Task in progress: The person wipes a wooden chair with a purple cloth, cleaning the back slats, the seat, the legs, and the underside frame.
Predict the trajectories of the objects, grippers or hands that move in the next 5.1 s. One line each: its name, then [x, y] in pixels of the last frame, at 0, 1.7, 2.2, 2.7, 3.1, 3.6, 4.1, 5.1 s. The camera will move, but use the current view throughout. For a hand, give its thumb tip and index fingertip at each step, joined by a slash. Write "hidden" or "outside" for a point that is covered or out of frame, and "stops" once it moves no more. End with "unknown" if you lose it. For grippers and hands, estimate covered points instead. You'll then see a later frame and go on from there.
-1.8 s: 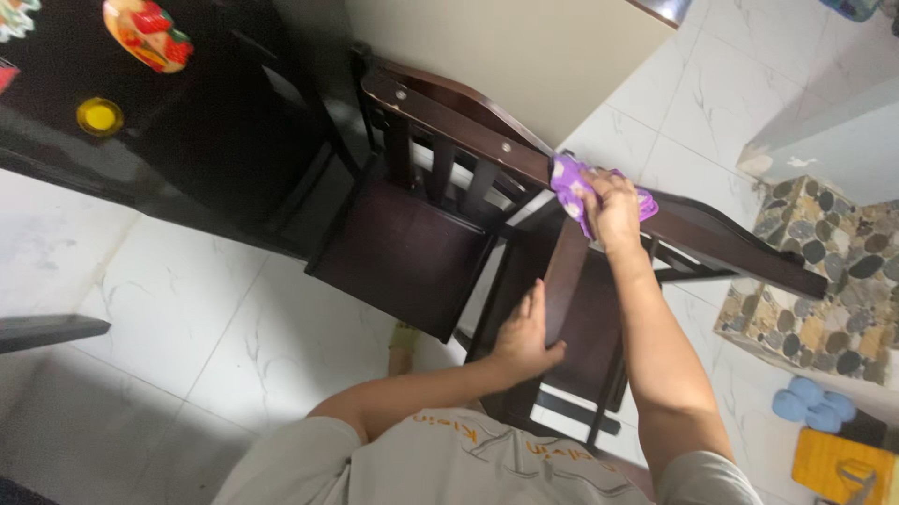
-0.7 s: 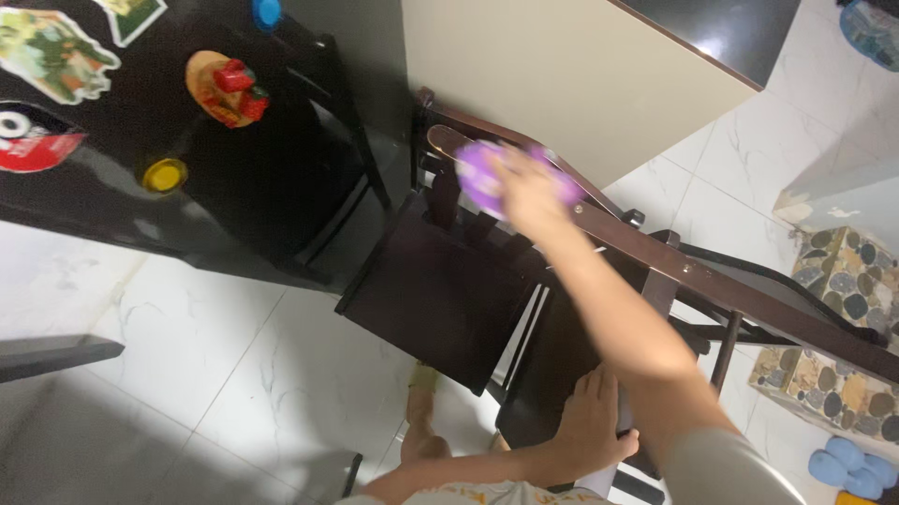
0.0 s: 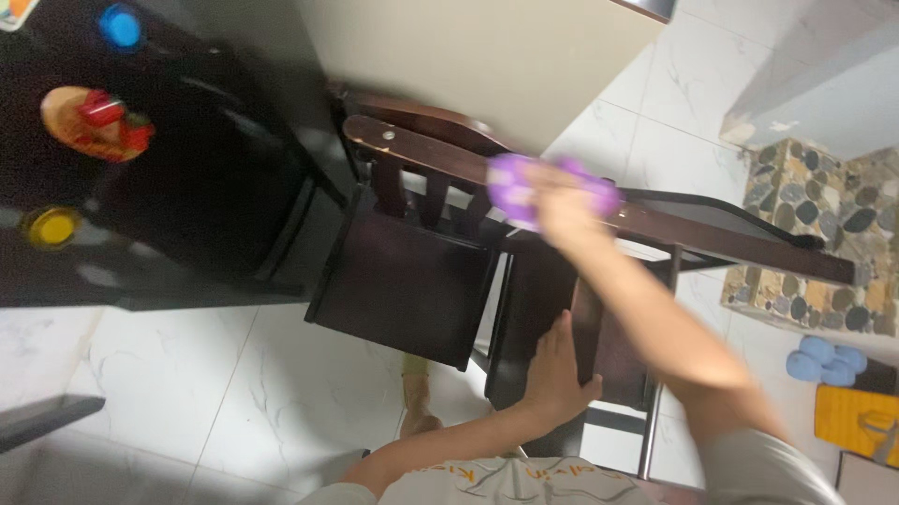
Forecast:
purple cloth with white spots: [545, 192] [616, 253] [571, 346] [548, 319] [527, 402] [595, 427] [548, 432] [522, 415]
black striped spray bottle: hidden hidden hidden [369, 363] [431, 451] [465, 475] [484, 480] [371, 342]
right hand: [537, 197]/[526, 164] [610, 264]/[614, 239] [569, 364]/[567, 338] [562, 333]/[550, 309] [530, 418]/[524, 392] [607, 439]/[612, 410] [561, 445]/[560, 411] [527, 441]/[513, 408]

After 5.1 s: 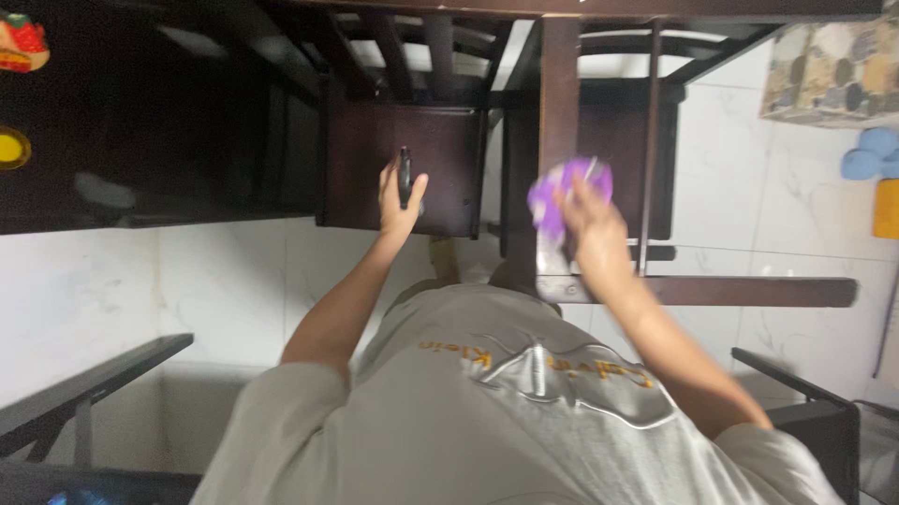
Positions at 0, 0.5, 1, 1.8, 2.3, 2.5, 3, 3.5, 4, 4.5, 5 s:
purple cloth with white spots: [567, 196] [588, 218] [586, 81] [604, 174] [654, 176] [640, 178] [676, 159] [573, 220] [578, 273] [583, 279] [648, 253]
left hand: [425, 180]/[403, 156] [419, 166]/[388, 150] [414, 195]/[376, 175] [582, 165]/[577, 123] [656, 146]/[655, 117] [665, 139]/[655, 114] [669, 142]/[672, 131] [572, 100]/[564, 80] [568, 101]/[562, 76] [561, 90]/[546, 69] [562, 137]/[535, 105]
right hand: [577, 222]/[556, 191] [598, 247]/[576, 208] [587, 114]/[580, 75] [602, 194]/[588, 162] [720, 147]/[689, 137] [673, 168]/[662, 141] [660, 181]/[698, 139] [580, 230]/[573, 196] [585, 315]/[573, 264] [607, 298]/[574, 267] [644, 271]/[628, 256]

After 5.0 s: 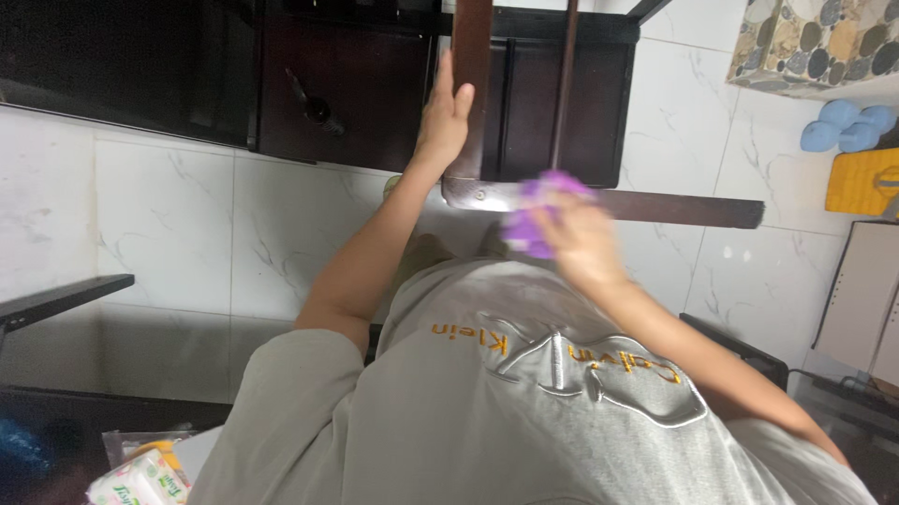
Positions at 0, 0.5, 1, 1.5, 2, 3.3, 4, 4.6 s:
purple cloth with white spots: [545, 212] [509, 186] [714, 194] [721, 189] [729, 184] [740, 194] [732, 193] [707, 201]
left hand: [469, 87]/[445, 51] [487, 98]/[437, 43] [488, 105]/[450, 33] [487, 102]/[455, 29] [487, 96]/[456, 23] [581, 169]/[551, 110] [567, 206]/[551, 117] [570, 213]/[552, 126]
right hand: [539, 230]/[527, 215] [505, 211]/[496, 169] [726, 184]/[723, 171] [704, 218]/[722, 172] [698, 212]/[731, 166] [706, 220]/[748, 183] [708, 213]/[745, 178] [692, 237]/[701, 192]

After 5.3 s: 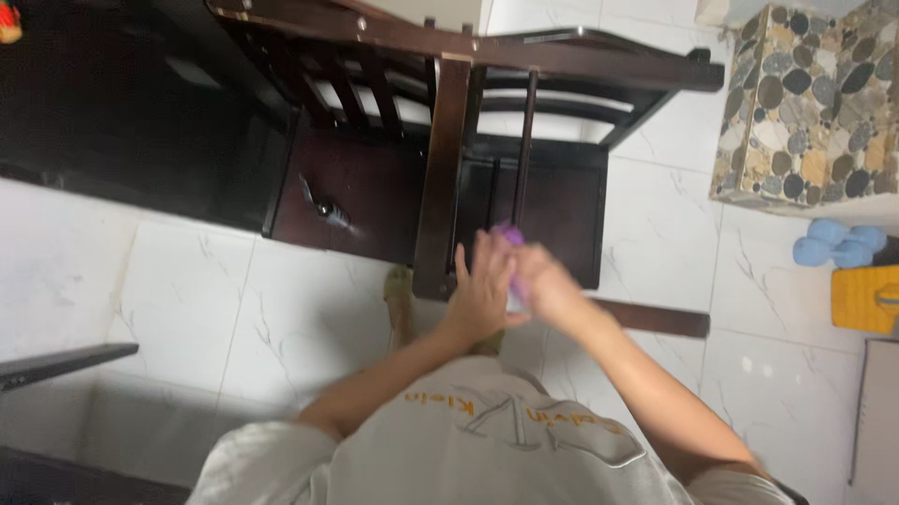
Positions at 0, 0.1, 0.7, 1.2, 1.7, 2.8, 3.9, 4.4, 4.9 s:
purple cloth with white spots: [508, 252] [510, 260] [510, 189] [529, 115] [511, 66] [535, 79] [616, 80] [517, 199] [405, 145]
left hand: [527, 321]/[511, 261] [528, 326]/[516, 265] [521, 336]/[518, 265] [516, 337]/[520, 268] [519, 342]/[522, 272] [516, 342]/[517, 267] [509, 342]/[511, 270] [524, 342]/[508, 271] [504, 305]/[465, 260]
right hand: [519, 287]/[510, 276] [518, 295]/[510, 284] [515, 193]/[527, 177] [534, 120]/[524, 103] [521, 104]/[506, 64] [525, 101]/[507, 89] [603, 98]/[612, 65] [534, 184]/[524, 165] [412, 173]/[398, 152]

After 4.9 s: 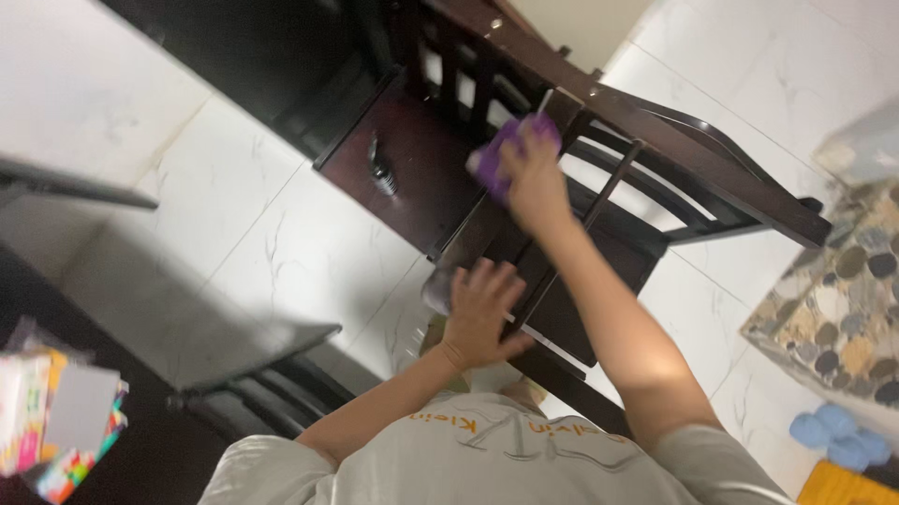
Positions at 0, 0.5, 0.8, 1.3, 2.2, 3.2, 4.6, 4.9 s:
purple cloth with white spots: [511, 153] [508, 221] [658, 168] [500, 244] [469, 257] [480, 271] [522, 170] [521, 209]
left hand: [530, 337]/[514, 279] [499, 292]/[458, 280] [477, 279]/[444, 267] [489, 300]/[437, 304] [474, 274]/[425, 268] [481, 262]/[431, 254] [475, 286]/[423, 289] [477, 286]/[426, 285]
right hand: [504, 180]/[501, 156] [514, 217]/[503, 197] [671, 181]/[658, 141] [513, 249]/[505, 222] [479, 271]/[465, 257] [476, 273]/[468, 261] [520, 190]/[535, 155] [518, 213]/[514, 203]

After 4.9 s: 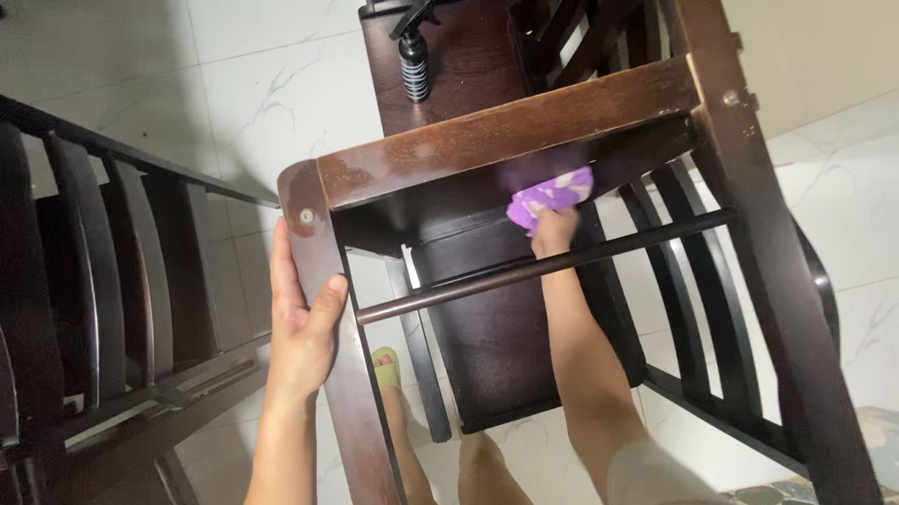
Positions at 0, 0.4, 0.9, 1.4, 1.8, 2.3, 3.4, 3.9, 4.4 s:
purple cloth with white spots: [549, 198] [588, 168] [524, 200] [560, 189] [463, 214] [557, 200] [446, 224] [500, 221] [468, 208]
left hand: [342, 277]/[286, 218] [346, 267]/[287, 208] [351, 264]/[294, 203] [358, 262]/[300, 202] [368, 259]/[314, 198] [358, 259]/[303, 200] [372, 256]/[320, 191] [377, 258]/[327, 193] [361, 274]/[309, 210]
right hand: [541, 199]/[550, 184] [573, 180]/[610, 155] [509, 203]/[544, 191] [560, 177]/[586, 170] [451, 216]/[480, 204] [552, 201]/[563, 196] [448, 206]/[436, 210] [485, 221]/[506, 210] [441, 217]/[471, 206]

